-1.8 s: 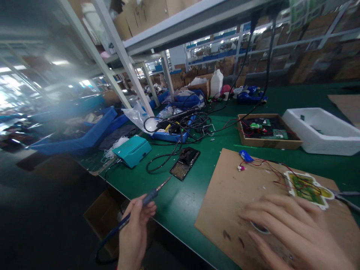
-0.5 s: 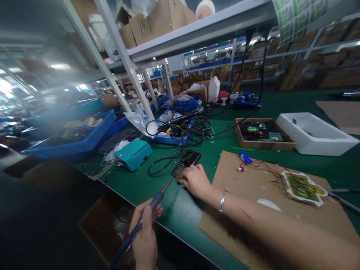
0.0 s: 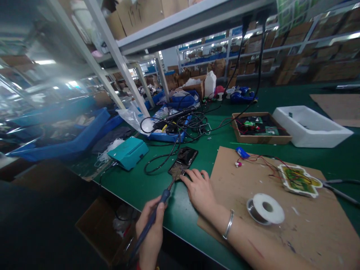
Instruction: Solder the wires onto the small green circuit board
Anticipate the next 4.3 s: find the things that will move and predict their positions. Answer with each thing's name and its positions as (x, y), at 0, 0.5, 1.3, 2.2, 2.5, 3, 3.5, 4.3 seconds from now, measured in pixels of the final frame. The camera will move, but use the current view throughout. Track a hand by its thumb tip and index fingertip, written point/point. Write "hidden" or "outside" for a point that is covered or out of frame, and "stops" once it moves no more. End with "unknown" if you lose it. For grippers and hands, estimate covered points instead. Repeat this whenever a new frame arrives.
blue-handled soldering iron: (164, 199) (168, 199) (165, 201) (157, 197) (162, 195) (169, 201) (143, 213) (139, 220)
left hand: (162, 204)/(160, 198) (169, 211)/(171, 201) (164, 215)/(165, 205) (152, 200)/(153, 199) (159, 202)/(157, 196) (165, 217)/(172, 210) (137, 217)/(139, 213) (130, 219)/(133, 220)
right hand: (188, 182)/(180, 176) (189, 182)/(181, 176) (189, 182)/(181, 176) (189, 182)/(182, 176) (189, 182)/(182, 176) (189, 182)/(182, 176) (188, 184)/(181, 177) (185, 202)/(183, 197)

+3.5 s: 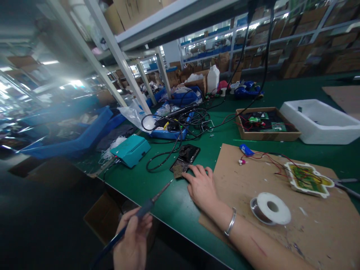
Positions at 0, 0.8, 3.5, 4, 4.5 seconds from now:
blue-handled soldering iron: (144, 210) (140, 216) (110, 173) (102, 179) (216, 168)
left hand: (138, 214)/(140, 210) (132, 216)/(134, 217) (111, 166)/(107, 162) (104, 170)/(98, 166) (224, 182)/(229, 173)
right hand: (189, 182)/(182, 174) (185, 199)/(184, 195) unknown

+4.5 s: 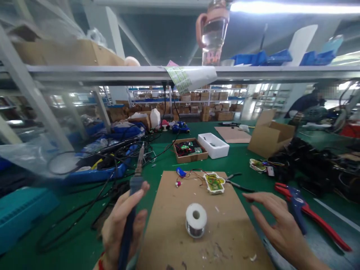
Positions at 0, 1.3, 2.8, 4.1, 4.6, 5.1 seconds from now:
blue-handled soldering iron: (134, 191) (63, 211) hidden (130, 183) stops
white and yellow module with wires: (214, 182) (213, 187) (216, 190) (209, 189) stops
left hand: (144, 203)/(144, 191) (43, 202)/(55, 212) (223, 180)/(219, 177) (212, 176)/(211, 180) (214, 177)/(212, 180) (217, 181)/(215, 184)
right hand: (252, 207)/(245, 198) (214, 180)/(212, 183) (217, 177)/(216, 181) (218, 180)/(212, 176) (217, 179)/(213, 178) (217, 181)/(218, 183)

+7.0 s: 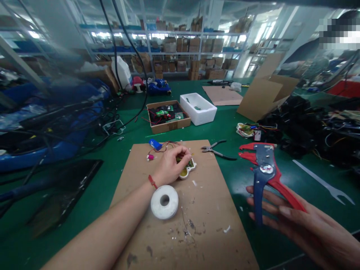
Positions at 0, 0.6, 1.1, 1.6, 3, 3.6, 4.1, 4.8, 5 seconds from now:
white and yellow module with wires: (186, 167) (187, 166) (186, 166) (186, 167) (187, 166) (184, 164) (176, 167) stops
red and blue wire stripper: (266, 171) (219, 169) (218, 170) (218, 170) (277, 165) (272, 162) stops
left hand: (193, 155)/(190, 158) (192, 157)/(191, 160) (194, 159)/(193, 160) (193, 159)/(193, 160) (191, 151)/(190, 155) (186, 149)/(185, 151) (164, 159)/(165, 161) (159, 157)/(161, 159) (145, 152)/(148, 152)
right hand: (281, 208)/(260, 186) (231, 174)/(211, 178) (231, 176)/(208, 182) (228, 177)/(208, 184) (278, 176)/(284, 162) (217, 166)/(212, 156) (172, 160)/(172, 164) (172, 165)/(173, 167) (175, 163)/(177, 167)

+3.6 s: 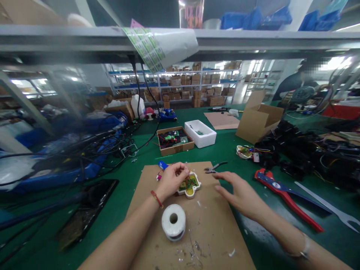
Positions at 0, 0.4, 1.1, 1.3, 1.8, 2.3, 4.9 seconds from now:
white and yellow module with wires: (189, 184) (183, 186) (181, 185) (182, 187) (200, 192) (202, 194) hidden
left hand: (190, 170)/(190, 171) (172, 179)/(173, 181) (168, 176)/(170, 178) (157, 172)/(159, 172) (187, 187)/(190, 180) (154, 146)/(154, 146) (206, 130)/(204, 127)
right hand: (217, 185)/(213, 176) (179, 180)/(178, 184) (179, 184)/(179, 186) (181, 182)/(183, 186) (195, 185)/(194, 189) (200, 186)/(200, 191) unknown

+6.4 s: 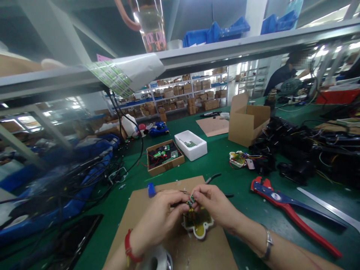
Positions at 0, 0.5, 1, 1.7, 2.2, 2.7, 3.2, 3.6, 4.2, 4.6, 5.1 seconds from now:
green circuit board strip: (186, 201) (159, 221) (153, 223) (142, 227) stops
small green circuit board piece: (192, 201) (192, 201) (188, 210) (156, 257) (158, 258) stops
left hand: (191, 207)/(198, 210) (153, 225)/(157, 220) (191, 216)/(200, 203) (163, 260)/(155, 254) (155, 263)/(158, 257) (157, 228)/(159, 221) (179, 201)/(177, 202) (176, 193)/(175, 197) (172, 195)/(173, 194) (186, 208)/(184, 211) (188, 208)/(185, 210)
right hand: (191, 194)/(191, 202) (190, 195)/(196, 201) (188, 207)/(195, 211) (189, 193)/(195, 203) (192, 193)/(195, 193) (187, 222)/(186, 213) (189, 220)/(187, 211) (190, 215)/(188, 209) (184, 213)/(189, 221) (184, 209)/(189, 224) (186, 207)/(189, 225)

